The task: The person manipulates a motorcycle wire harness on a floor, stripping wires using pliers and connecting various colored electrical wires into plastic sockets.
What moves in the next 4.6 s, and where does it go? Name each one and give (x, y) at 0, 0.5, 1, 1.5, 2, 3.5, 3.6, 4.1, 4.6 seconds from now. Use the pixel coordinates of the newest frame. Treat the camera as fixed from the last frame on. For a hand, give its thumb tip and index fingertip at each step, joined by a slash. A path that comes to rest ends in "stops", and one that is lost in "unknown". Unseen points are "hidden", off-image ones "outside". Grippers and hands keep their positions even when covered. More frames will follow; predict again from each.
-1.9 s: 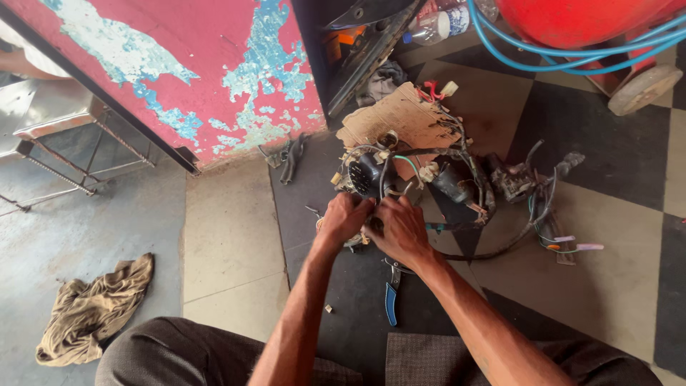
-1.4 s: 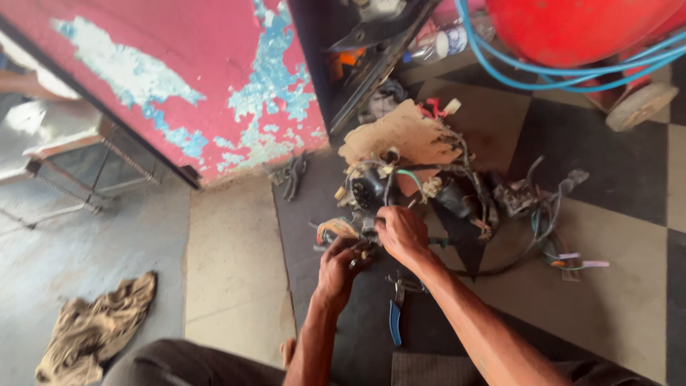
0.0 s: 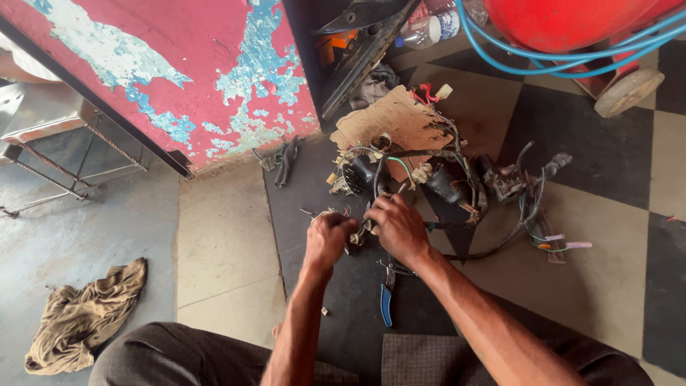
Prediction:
left hand: (350, 219)/(351, 224) (353, 200)/(350, 203) (357, 234)/(352, 219) (364, 234)/(361, 226) (358, 235)/(360, 236) (367, 241)/(358, 220) (366, 239)/(359, 219) (367, 233)/(367, 235) (364, 222)/(361, 227)
right hand: (374, 229)/(367, 216) (361, 228)/(371, 226) (364, 217)/(372, 213) (377, 244)/(369, 217) (374, 233)/(375, 219) (373, 217)/(366, 215) (386, 237)/(374, 218) (380, 236)/(376, 221) (386, 232)/(377, 219)

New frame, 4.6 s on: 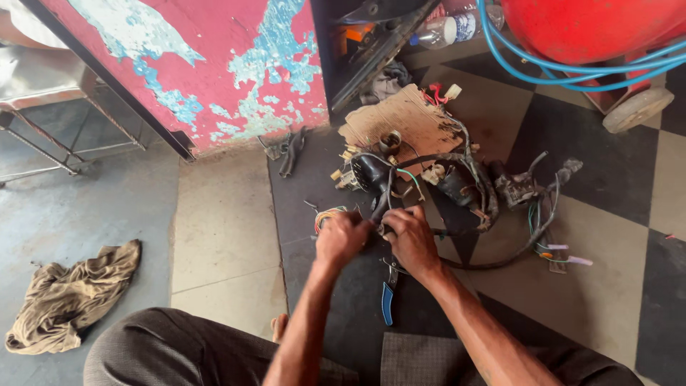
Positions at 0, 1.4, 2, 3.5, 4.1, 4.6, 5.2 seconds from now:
left hand: (371, 222)/(366, 227) (376, 231)/(373, 227) (375, 236)/(375, 233) (367, 234)/(368, 227) (375, 234)/(382, 231) (374, 231)/(380, 228) (386, 240)/(390, 238)
right hand: (391, 234)/(383, 220) (381, 214)/(380, 221) (382, 215)/(381, 220) (383, 206)/(387, 224) (387, 207)/(385, 209) (392, 227)/(399, 242) (408, 183)/(405, 199)

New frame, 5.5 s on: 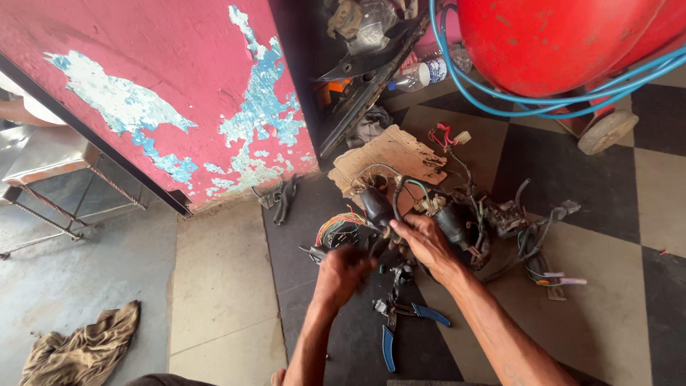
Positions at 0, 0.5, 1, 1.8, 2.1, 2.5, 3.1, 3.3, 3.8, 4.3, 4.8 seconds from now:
left hand: (374, 263)/(370, 262) (363, 234)/(370, 237) (356, 239)/(358, 241) (354, 240)/(363, 244) (362, 246)/(363, 251) (360, 255)/(362, 255) (351, 249)/(348, 250) (368, 248)/(352, 241) (362, 248)/(355, 252) (352, 251)/(357, 254) (362, 261)/(358, 256)

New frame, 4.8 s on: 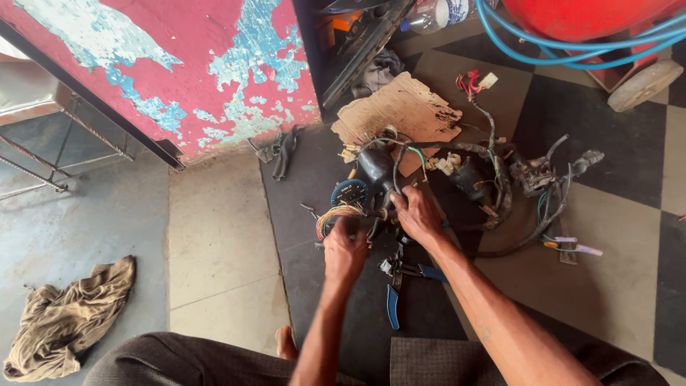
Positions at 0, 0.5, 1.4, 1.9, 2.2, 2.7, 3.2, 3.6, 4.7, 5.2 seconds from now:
piece of black wire sleeving: hidden hidden hidden hidden hidden hidden hidden (339, 254) hidden (324, 164)
left hand: (365, 227)/(361, 223) (369, 218)/(360, 219) (347, 216)/(350, 204) (361, 221)/(360, 213) (353, 188)/(351, 182) (344, 193)/(341, 179) (365, 191)/(378, 199) (349, 234)/(347, 234) (341, 272)/(344, 266) (323, 172)/(321, 169)
right hand: (393, 195)/(401, 199) (392, 198)/(399, 200) (413, 194)/(418, 190) (371, 224)/(379, 223) (424, 226)/(423, 220) (384, 244)/(388, 226) (375, 215)/(373, 198) (399, 215)/(399, 213) (395, 236)/(400, 235) (352, 189)/(343, 165)

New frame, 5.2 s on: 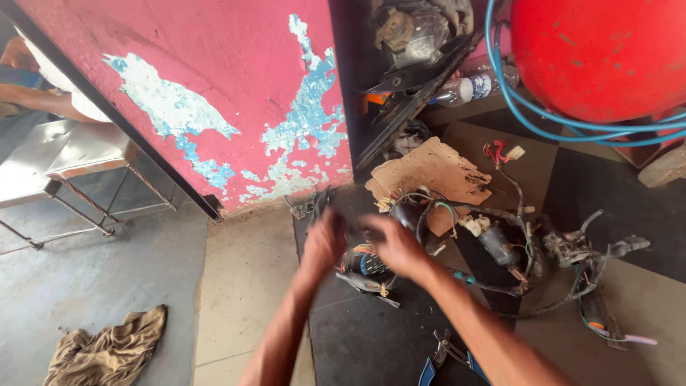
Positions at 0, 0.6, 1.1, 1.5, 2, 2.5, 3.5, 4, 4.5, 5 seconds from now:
motorcycle wire harness: (472, 249) (445, 230) (464, 246) (446, 242) (457, 243) (436, 255) (496, 255) (492, 256) (491, 255) (482, 256)
left hand: (343, 223)/(341, 219) (298, 174)/(288, 152) (447, 222)/(441, 214) (504, 241)/(489, 226) (461, 195)/(464, 213) (436, 271)/(433, 273) (513, 212)/(510, 222) (529, 225)/(504, 196) (551, 195)/(540, 190) (502, 189)/(505, 196)
right hand: (373, 242)/(365, 218) (448, 265)/(448, 258) (513, 295)/(518, 288) (499, 305)/(502, 306) (539, 258)/(520, 252) (503, 263)/(492, 252) (561, 200)/(545, 183) (550, 207)/(548, 191) (546, 212)/(543, 202) (557, 220)/(548, 204)

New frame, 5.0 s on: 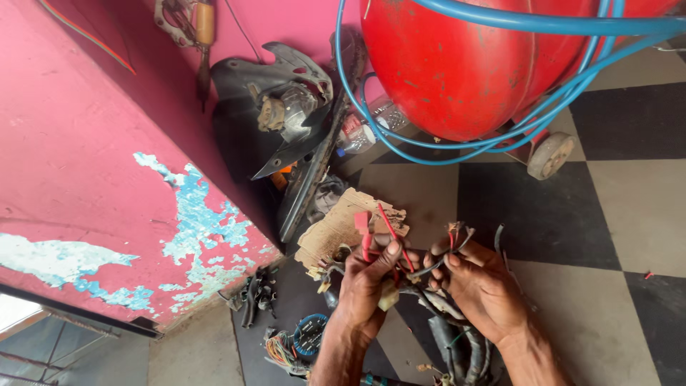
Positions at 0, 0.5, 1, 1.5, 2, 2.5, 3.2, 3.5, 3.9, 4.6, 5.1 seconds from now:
motorcycle wire harness: (399, 320) (402, 320) (398, 323) (389, 319) (393, 360) (375, 359) (389, 365) (376, 357) (375, 367) (366, 367) (368, 373)
blue-handled wire stripping pliers: outside outside outside outside outside outside outside outside outside (387, 370) (387, 360)
left hand: (396, 243)/(402, 248) (406, 243)/(413, 246) (384, 219)/(399, 207) (381, 220)/(389, 221) (390, 266)/(418, 268) (363, 272)/(377, 273) (307, 268)/(329, 274) (297, 267)/(318, 274) (313, 300)/(319, 291) (346, 313)/(351, 305) (370, 318)/(370, 302)
right hand: (455, 259)/(444, 243) (428, 260)/(420, 239) (437, 252)/(425, 241) (425, 255)/(443, 213) (404, 295)/(400, 265) (372, 309)/(363, 298) outside outside outside outside/(384, 331) outside/(386, 312)

